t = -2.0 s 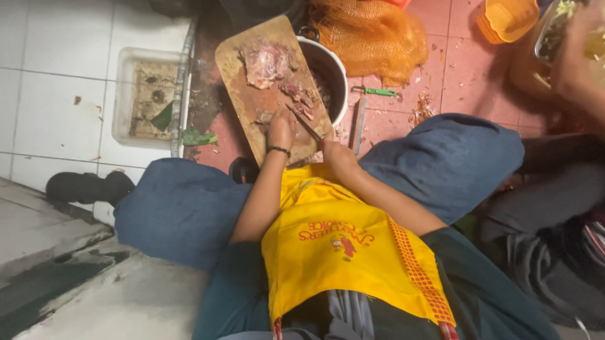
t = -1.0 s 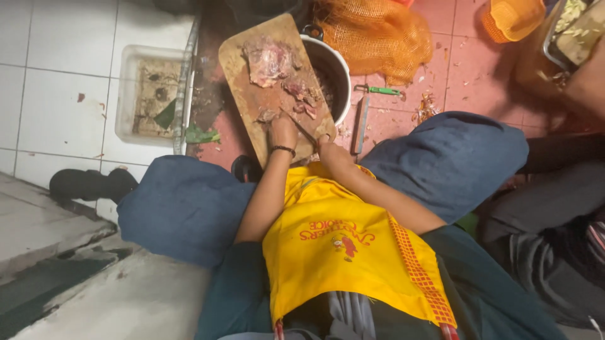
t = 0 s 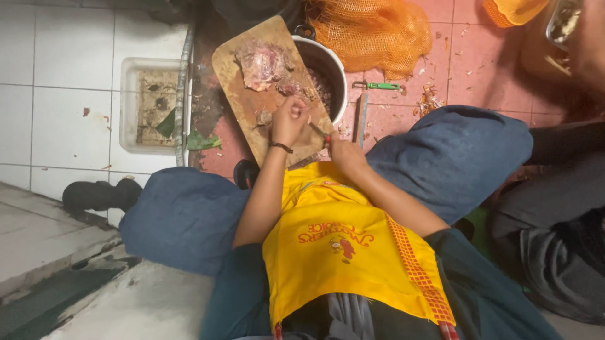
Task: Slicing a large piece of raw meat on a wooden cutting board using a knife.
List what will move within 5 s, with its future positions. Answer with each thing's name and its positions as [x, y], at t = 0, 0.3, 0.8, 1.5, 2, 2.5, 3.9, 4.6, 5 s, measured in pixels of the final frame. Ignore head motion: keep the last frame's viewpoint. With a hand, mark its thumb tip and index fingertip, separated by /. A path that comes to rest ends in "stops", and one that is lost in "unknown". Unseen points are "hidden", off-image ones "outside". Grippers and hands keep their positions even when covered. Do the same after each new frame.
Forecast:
red-handled knife: [322, 134] [319, 126] [319, 137] [315, 131] [320, 136] [317, 137] [317, 142] [311, 127] [332, 103]
small scrap of raw meat: [298, 110] [288, 123] [293, 121] [292, 116] [291, 118] [281, 115] hidden hidden hidden
pink strip of raw meat: hidden hidden hidden hidden hidden hidden hidden [284, 69] [294, 117]
pile of chopped meat bits: [294, 90] [294, 90] [294, 90] [294, 90] [294, 90] [294, 90] [294, 90] [294, 90] [322, 80]
left hand: [307, 110]/[304, 107] [286, 118]/[284, 112] [294, 122]/[292, 117] [297, 120]/[293, 113] [293, 120]/[293, 116] [286, 121]/[283, 110] [283, 94]/[291, 88] [288, 53]/[276, 40] [296, 110]/[288, 101]
right hand: [328, 145]/[332, 140] [334, 142]/[339, 138] [337, 151]/[341, 150] [332, 145]/[335, 143] [334, 149]/[339, 149] [332, 155]/[336, 152] [331, 156]/[337, 152] [326, 143]/[332, 136] [340, 118]/[346, 118]

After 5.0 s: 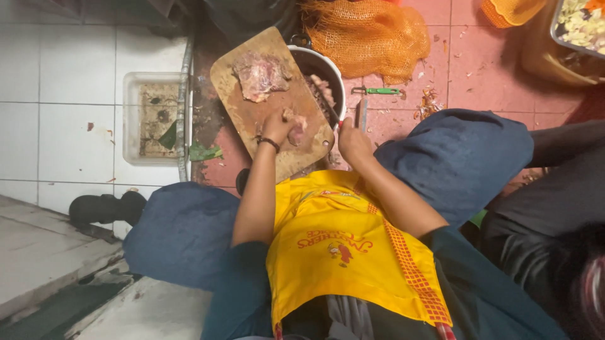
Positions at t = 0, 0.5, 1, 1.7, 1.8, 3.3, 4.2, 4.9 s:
red-handled knife: [333, 112] [315, 135] [295, 118] [306, 132] [307, 134] [297, 118] [313, 136] [314, 125]
pink strip of raw meat: [297, 127] [294, 125] [292, 119] [295, 123] [294, 123] [296, 116] [298, 118] [292, 109]
left hand: [298, 120]/[291, 112] [285, 120]/[281, 110] [284, 117]/[281, 113] [284, 117]/[280, 111] [284, 117]/[281, 111] [292, 117]/[285, 113] [297, 120]/[282, 105] [285, 107]/[273, 102]
right hand: [342, 126]/[347, 127] [324, 146]/[329, 142] [309, 136]/[310, 133] [315, 146]/[317, 145] [320, 151]/[326, 150] [314, 136]/[314, 129] [327, 151]/[330, 144] [328, 135]/[330, 131]

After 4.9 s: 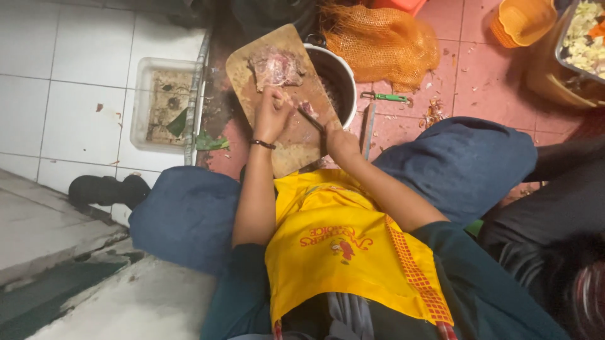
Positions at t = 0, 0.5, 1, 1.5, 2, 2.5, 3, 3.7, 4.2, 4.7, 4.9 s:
red-handled knife: [317, 124] [320, 108] [327, 135] [340, 123] [325, 138] [323, 136] [338, 134] [325, 133] [328, 139] [321, 133] [334, 127]
pink strip of raw meat: [297, 106] [301, 125] [308, 130] [305, 121] [300, 120] [286, 137] [304, 125] [306, 121] [303, 123] [295, 122] [296, 129]
dark red meat chunk: [308, 110] [300, 98] stops
left hand: [290, 103]/[278, 98] [291, 124]/[285, 113] [304, 131]/[304, 120] [308, 125]/[303, 115] [300, 131]/[297, 121] [288, 135]/[285, 132] [307, 126]/[305, 119] [311, 124]/[309, 114] [308, 125]/[303, 121] [298, 124]/[293, 118] [289, 118]/[281, 114]
right hand: [330, 134]/[332, 130] [330, 129]/[338, 123] [341, 152]/[347, 149] [349, 143]/[357, 139] [344, 151]/[348, 148] [342, 151]/[344, 148] [350, 153]/[355, 151] [337, 143]/[339, 141] [346, 154]/[350, 153] [337, 146]/[340, 146] [347, 144]/[352, 144]

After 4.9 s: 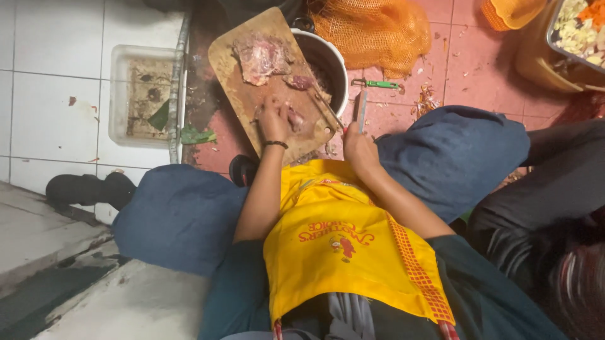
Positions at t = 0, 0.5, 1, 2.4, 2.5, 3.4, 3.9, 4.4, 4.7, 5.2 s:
red-handled knife: [334, 117] [320, 121] [315, 123] [310, 118] [305, 109] [308, 122] [306, 113] [313, 130] [310, 128] [340, 115]
pink strip of raw meat: [294, 118] [296, 111] [297, 111] [298, 108] [299, 111] [300, 109] [299, 104] [300, 109] [297, 109] [312, 114]
left hand: [287, 107]/[279, 102] [296, 111]/[290, 100] [296, 113]/[288, 101] [296, 115]/[295, 110] [296, 115]/[295, 109] [294, 111]/[295, 108] [296, 110]/[294, 110] [296, 113]/[295, 113] [294, 115]/[293, 111] [307, 118]/[307, 109]
right hand: [346, 135]/[351, 134] [336, 145]/[339, 137] [328, 171]/[328, 129] [332, 153]/[322, 123] [326, 141]/[315, 111] [328, 153]/[316, 123] [322, 146]/[310, 115] [326, 157]/[318, 126] [330, 160]/[321, 130] [349, 144]/[354, 133]

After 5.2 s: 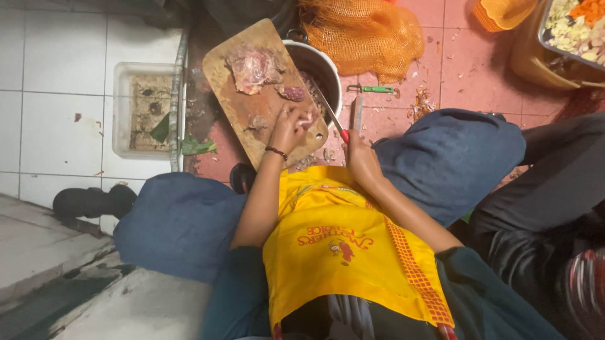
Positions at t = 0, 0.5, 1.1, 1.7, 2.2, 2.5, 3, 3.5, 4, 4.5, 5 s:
red-handled knife: [334, 118] [324, 128] [327, 128] [312, 118] [315, 120] [325, 131] [322, 131] [305, 119] [308, 122] [312, 124] [318, 123]
pink strip of raw meat: [306, 119] [305, 123] [309, 117] [302, 115] [303, 112] [303, 110] [301, 117] [294, 116] [295, 116] [302, 127] [278, 128]
left hand: [301, 123]/[302, 114] [298, 124]/[292, 113] [309, 123]/[304, 112] [306, 118]/[302, 111] [306, 116]/[302, 110] [304, 114]/[299, 108] [303, 122]/[295, 113] [300, 121]/[294, 113] [300, 120]/[295, 114] [303, 130]/[298, 118] [274, 112]/[272, 106]
right hand: [343, 146]/[348, 135] [340, 149]/[346, 144] [344, 153]/[345, 143] [330, 136]/[332, 134] [330, 137]/[332, 131] [340, 149]/[345, 145] [337, 147]/[345, 144] [327, 134]/[327, 128] [332, 138]/[330, 133] [332, 139]/[332, 135] [331, 140]/[339, 137]

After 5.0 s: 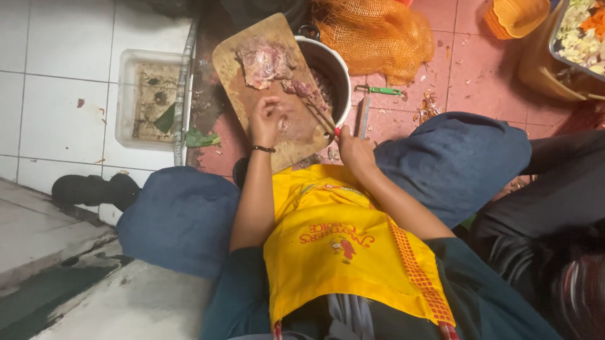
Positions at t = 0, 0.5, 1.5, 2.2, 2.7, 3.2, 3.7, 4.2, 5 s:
red-handled knife: [325, 120] [322, 131] [322, 130] [310, 126] [318, 139] [318, 137] [322, 129] [319, 134] [319, 138]
pink strip of raw meat: [285, 123] [298, 120] [294, 121] [290, 115] [291, 117] [278, 120] [295, 122] stops
left hand: [282, 107]/[279, 101] [301, 122]/[296, 113] [299, 121]/[298, 117] [295, 117]/[291, 114] [291, 118]/[292, 115] [274, 116]/[271, 116] [296, 122]/[294, 116] [297, 124]/[295, 118] [295, 119]/[291, 113]
right hand: [338, 138]/[345, 136] [339, 149]/[343, 147] [338, 150]/[343, 146] [329, 143]/[330, 141] [335, 154]/[340, 153] [334, 154]/[342, 151] [337, 149]/[345, 149] [338, 155]/[343, 153] [334, 156]/[339, 153]

